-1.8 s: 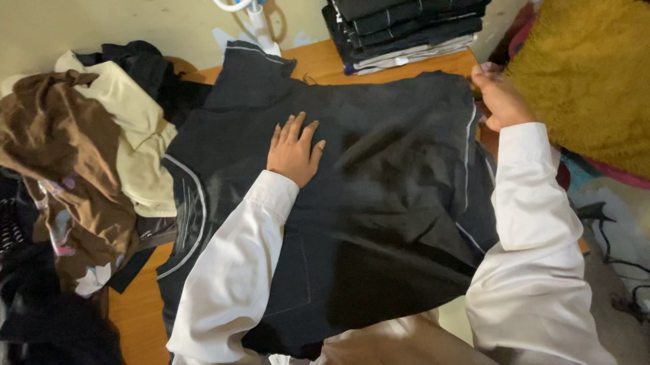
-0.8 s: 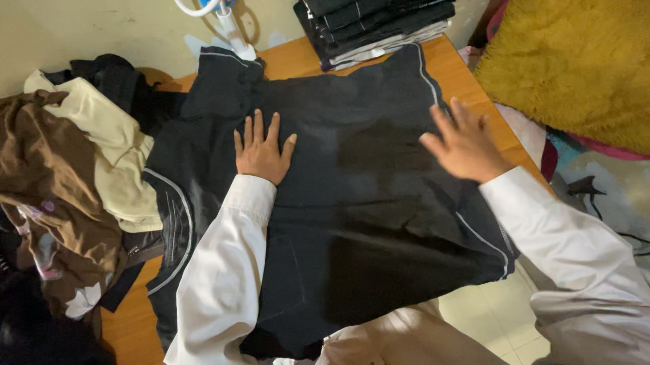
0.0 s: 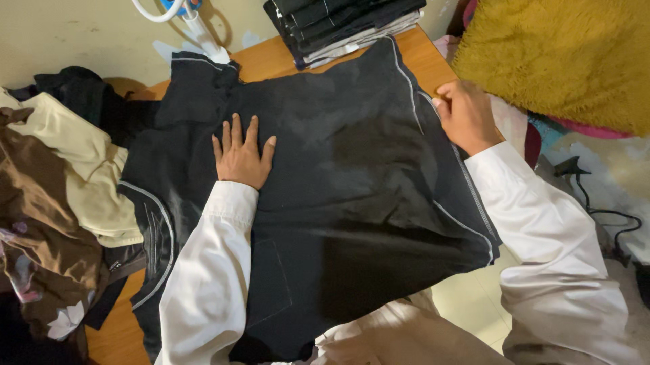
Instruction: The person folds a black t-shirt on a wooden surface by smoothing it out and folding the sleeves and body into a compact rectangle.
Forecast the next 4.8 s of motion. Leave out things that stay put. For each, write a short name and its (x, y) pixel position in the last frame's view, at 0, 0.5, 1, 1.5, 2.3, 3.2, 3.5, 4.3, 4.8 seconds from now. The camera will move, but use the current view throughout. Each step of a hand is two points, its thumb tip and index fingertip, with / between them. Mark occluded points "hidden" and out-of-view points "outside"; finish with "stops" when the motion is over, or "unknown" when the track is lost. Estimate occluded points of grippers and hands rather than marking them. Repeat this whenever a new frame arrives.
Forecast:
black t-shirt with white seams: (303, 193) (315, 199) (342, 200) (331, 200) (293, 190) (308, 202) stops
left hand: (273, 140)/(253, 117) (392, 143)/(412, 129) (400, 75)/(408, 64) (407, 145)/(412, 124) (279, 125)/(262, 100) (287, 127)/(271, 115) (287, 126)/(273, 118) (277, 117)/(234, 87) (288, 129)/(265, 104)
right hand: (435, 99)/(442, 93) (448, 202)/(467, 195) (491, 217)/(502, 213) (498, 237)/(511, 197) (280, 123)/(285, 87) (297, 129)/(301, 100) (297, 128)/(301, 98) (290, 148)/(289, 109) (292, 146)/(292, 104)

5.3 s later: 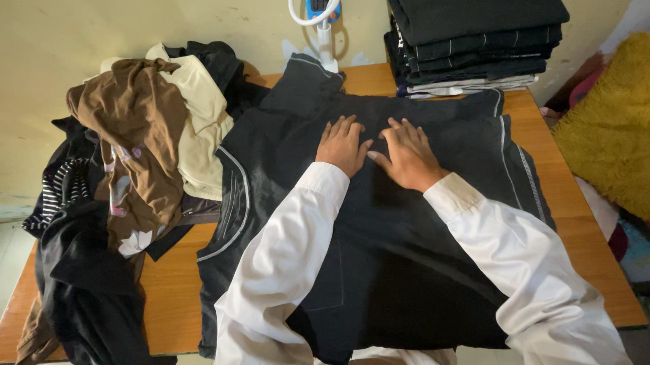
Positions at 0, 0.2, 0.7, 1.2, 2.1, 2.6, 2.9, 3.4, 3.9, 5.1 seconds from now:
black t-shirt with white seams: (371, 213) (371, 213) (371, 213) (371, 213) (371, 213) (371, 213) (371, 213) (371, 209) (372, 211) (394, 223)
left hand: (369, 142)/(360, 129) (369, 142)/(360, 126) (375, 143)/(360, 125) (376, 143)/(358, 111) (368, 141)/(359, 127) (381, 146)/(359, 115) (375, 147)/(365, 119) (382, 160)/(357, 127) (350, 123)/(330, 96) (281, 126)/(286, 117)
right hand: (371, 156)/(384, 134) (373, 155)/(385, 133) (377, 142)/(391, 115) (376, 150)/(388, 123) (377, 151)/(387, 133) (395, 127)/(416, 93) (377, 152)/(387, 125) (418, 123)/(440, 100) (414, 137)/(427, 114) (435, 139)/(449, 114)

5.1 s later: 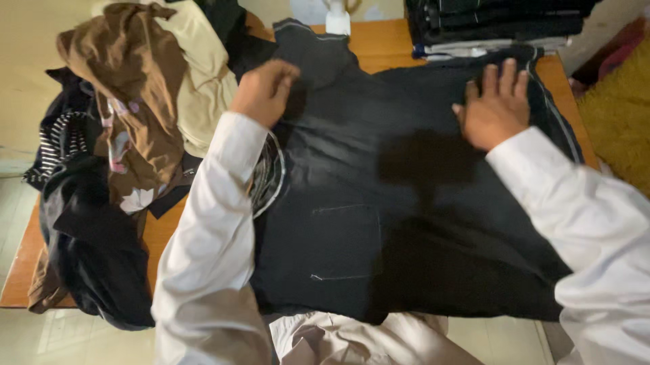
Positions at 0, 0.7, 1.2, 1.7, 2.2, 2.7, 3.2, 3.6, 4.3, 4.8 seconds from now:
black t-shirt with white seams: (401, 188) (398, 172) (391, 176) (388, 170) (387, 169) (389, 174) (386, 171) (382, 170) (397, 172) (395, 178)
left hand: (288, 80)/(293, 70) (310, 165)/(294, 141) (316, 102)/(303, 73) (314, 102)/(306, 76) (322, 108)/(315, 82) (290, 108)/(295, 93) (281, 97)/(261, 58) (249, 73)/(252, 54) (252, 71)/(252, 61) (280, 89)/(247, 70)
right hand: (452, 102)/(469, 74) (318, 114)/(332, 91) (327, 46)/(353, 23) outside (341, 28)/(336, 14) (330, 50)/(341, 49) (354, 71)/(359, 51) (349, 42)/(359, 29) (358, 122)/(361, 118) (363, 76)/(362, 79)

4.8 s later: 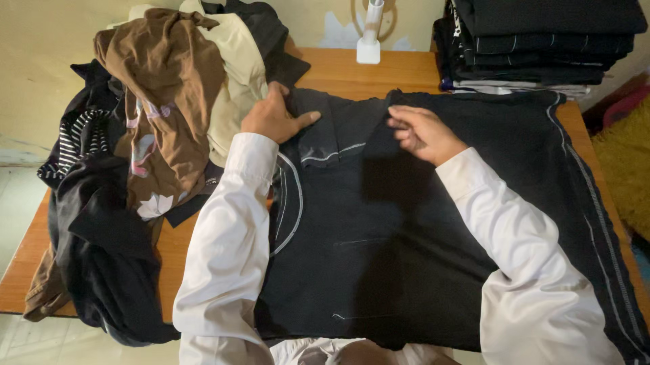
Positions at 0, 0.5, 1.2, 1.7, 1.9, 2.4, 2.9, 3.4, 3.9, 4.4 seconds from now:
left hand: (313, 116)/(282, 94) (304, 119)/(283, 110) (280, 160)/(278, 154) (298, 104)/(297, 85) (297, 106)/(287, 69) (299, 124)/(306, 100) (306, 130)/(306, 97) (298, 96)/(297, 82) (349, 138)/(334, 99) (351, 138)/(332, 100)
right hand: (395, 110)/(393, 112) (383, 126)/(398, 114) (383, 146)/(402, 113) (400, 118)/(395, 104) (396, 115)/(395, 100) (384, 141)/(390, 105) (389, 131)/(394, 102) (381, 130)/(387, 118) (364, 147)/(367, 106) (373, 139)/(390, 106)

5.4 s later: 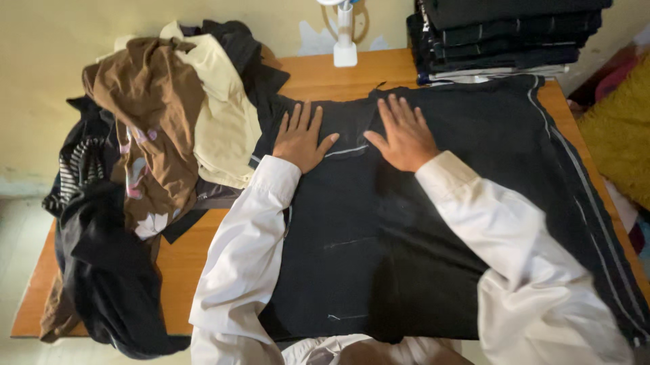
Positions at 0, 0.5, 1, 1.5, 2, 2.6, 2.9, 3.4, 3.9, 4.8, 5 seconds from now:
left hand: (335, 136)/(318, 106) (333, 130)/(320, 98) (302, 170)/(295, 147) (261, 150)/(249, 143) (270, 147)/(259, 132) (302, 167)/(290, 150) (314, 176)/(300, 160) (319, 208)/(309, 154) (427, 230)/(430, 221) (362, 123)/(350, 121) (343, 110)/(334, 110)
right hand: (367, 135)/(383, 99) (486, 126)/(507, 103) (487, 126)/(506, 104) (487, 124)/(507, 101) (487, 124)/(507, 101) (472, 127)/(495, 96) (469, 132)/(477, 114) (487, 126)/(511, 105) (394, 115)/(404, 92) (357, 143)/(358, 134) (311, 262)/(305, 244)

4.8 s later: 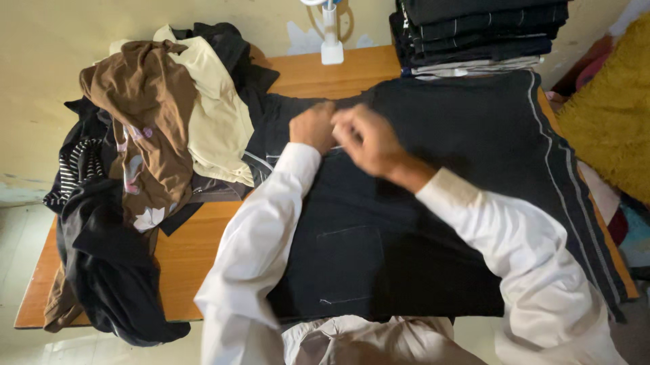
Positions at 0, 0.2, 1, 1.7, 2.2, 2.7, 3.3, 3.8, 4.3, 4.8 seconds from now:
left hand: (344, 115)/(333, 113) (327, 104)/(319, 105) (332, 108)/(320, 103) (330, 141)/(302, 107) (324, 137)/(306, 108) (326, 139)/(305, 110) (326, 135)/(301, 101) (326, 138)/(307, 124) (326, 140)/(308, 113) (320, 130)/(308, 127)
right hand: (338, 132)/(338, 123) (296, 244)/(290, 227) (290, 305)/(277, 296) (347, 127)/(366, 93) (333, 151)/(333, 119) (333, 151)/(337, 115) (337, 138)/(352, 96) (339, 135)/(353, 107) (335, 146)/(345, 103) (336, 149)/(343, 114)

